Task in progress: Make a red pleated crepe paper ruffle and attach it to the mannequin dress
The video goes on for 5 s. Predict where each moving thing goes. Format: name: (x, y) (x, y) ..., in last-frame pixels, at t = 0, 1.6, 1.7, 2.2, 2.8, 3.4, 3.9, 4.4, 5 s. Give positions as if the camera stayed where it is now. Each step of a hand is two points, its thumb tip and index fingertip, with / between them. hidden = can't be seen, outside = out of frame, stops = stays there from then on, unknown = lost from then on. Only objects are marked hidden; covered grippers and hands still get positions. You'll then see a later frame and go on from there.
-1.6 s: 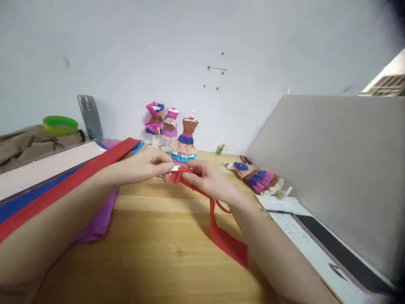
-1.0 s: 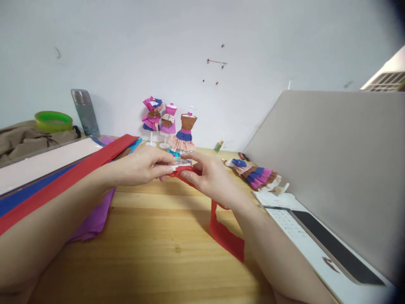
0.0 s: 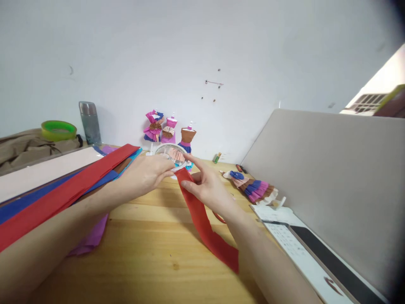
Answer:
short red crepe paper strip: (197, 213) (182, 184) (183, 186) (181, 186) (182, 185) (184, 188) stops
white tape roll: (172, 156) (175, 170) (176, 171) (177, 170) (178, 170) (177, 174) (176, 162) (177, 161) (179, 162)
left hand: (175, 170)/(174, 174) (170, 176)/(170, 181) (171, 177)/(169, 183) (173, 178)/(173, 184) (173, 176)/(169, 183) (177, 177)/(173, 183) (180, 170)/(179, 175) (180, 169)/(180, 175) (182, 171)/(186, 176)
right hand: (184, 182)/(181, 155) (184, 181)/(188, 185) (184, 184)/(189, 188) (182, 185)/(186, 189) (185, 181)/(186, 183) (184, 180)/(188, 185) (187, 177)/(191, 183) (189, 176)/(187, 179) (187, 176)/(191, 179)

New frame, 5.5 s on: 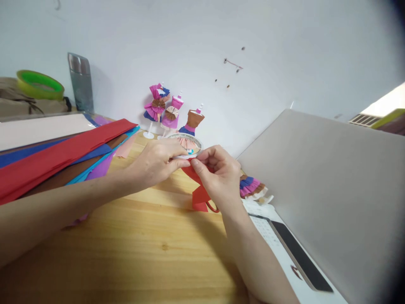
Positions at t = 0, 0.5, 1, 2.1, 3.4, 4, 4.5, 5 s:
short red crepe paper strip: (191, 173) (198, 164) (201, 169) (182, 176) (181, 184) (184, 161) (190, 174) hidden
white tape roll: (184, 145) (192, 138) (191, 138) (184, 157) (176, 142) (172, 143) (171, 146) hidden
left hand: (187, 157)/(190, 162) (186, 141)/(181, 131) (192, 168)/(181, 179) unknown
right hand: (192, 159)/(198, 163) (197, 151)/(196, 152) (200, 152)/(199, 153) (184, 164)/(177, 166) (187, 168)/(189, 139) (187, 165)/(185, 162) (190, 160)/(189, 159) (202, 154)/(203, 165)

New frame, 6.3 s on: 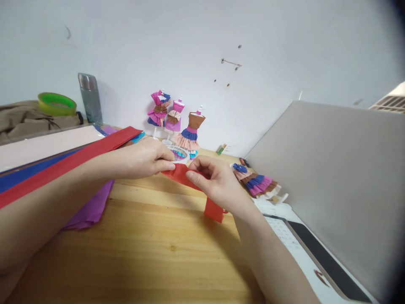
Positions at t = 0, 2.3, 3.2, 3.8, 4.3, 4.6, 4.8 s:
short red crepe paper strip: (184, 176) (183, 177) (187, 178) (191, 178) (186, 173) (173, 168) (175, 168)
white tape roll: (176, 155) hidden (175, 156) (176, 159) (171, 162) (171, 153) (171, 154)
right hand: (188, 172)/(195, 179) (181, 169)/(192, 174) (194, 171)/(194, 173) (190, 164)/(196, 174) (193, 170)/(192, 174) (186, 173)/(180, 171) (188, 171)/(182, 179)

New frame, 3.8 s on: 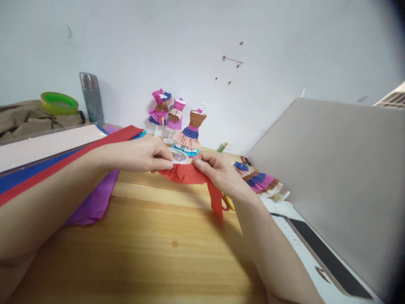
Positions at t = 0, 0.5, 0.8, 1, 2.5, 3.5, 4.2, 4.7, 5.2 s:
short red crepe paper strip: (193, 175) (187, 171) (175, 165) (177, 165) (184, 168) (189, 158) (181, 163) (180, 159) (180, 169)
white tape roll: (178, 156) (172, 159) (173, 150) (173, 152) (174, 156) (171, 144) (158, 144) (153, 140) (156, 146)
left hand: (169, 167)/(155, 169) (171, 167)/(154, 171) (178, 162)/(156, 166) (178, 162)/(156, 168) (174, 161)/(167, 166) (168, 148)/(163, 156) (155, 149)/(142, 156) (152, 146)/(145, 155) unknown
right hand: (192, 162)/(198, 172) (195, 168)/(194, 171) (188, 171)/(182, 168) (190, 169)/(184, 176) (189, 162)/(194, 170) (199, 156)/(198, 155) (195, 169)/(195, 169) (203, 166)/(203, 164) (204, 167)/(201, 166)

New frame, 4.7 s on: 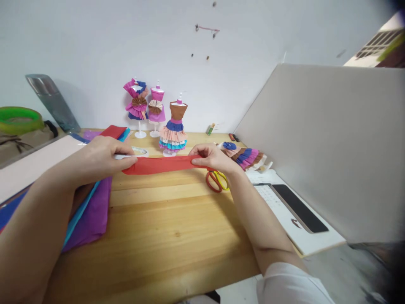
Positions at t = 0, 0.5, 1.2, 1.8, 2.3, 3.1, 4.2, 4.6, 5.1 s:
short red crepe paper strip: (167, 164) (170, 168) (176, 166) (170, 174) (171, 180) (170, 172) (172, 169) (175, 173) (175, 171)
white tape roll: (134, 153) (140, 156) (146, 158) (155, 163) (161, 167) (165, 163) (167, 159) stops
right hand: (191, 164)/(191, 161) (193, 162)/(190, 161) (197, 158)/(196, 159) (174, 168)/(178, 169) (172, 170)/(179, 175) (172, 170)/(174, 174) (176, 166)/(177, 170) (174, 168)/(174, 171) (175, 166)/(180, 169)

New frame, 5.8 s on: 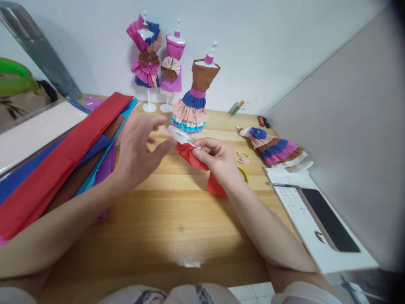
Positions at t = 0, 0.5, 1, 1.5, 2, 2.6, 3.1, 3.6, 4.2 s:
short red crepe paper strip: (196, 160) (197, 161) (196, 165) (188, 163) (198, 158) (191, 158) (187, 158) stops
white tape roll: (181, 136) (181, 133) (179, 141) (181, 147) (179, 144) stops
left hand: (176, 141)/(170, 136) (187, 157)/(176, 167) (169, 136)/(167, 140) (181, 157)/(174, 168) (180, 154)/(173, 164) stops
right hand: (191, 151)/(191, 150) (192, 149)/(193, 148) (189, 153)/(189, 153) (186, 158)/(182, 148) (189, 155)/(193, 151) (198, 156)/(196, 157) (190, 159)/(191, 161) (195, 158)/(193, 159) (195, 154)/(196, 158)

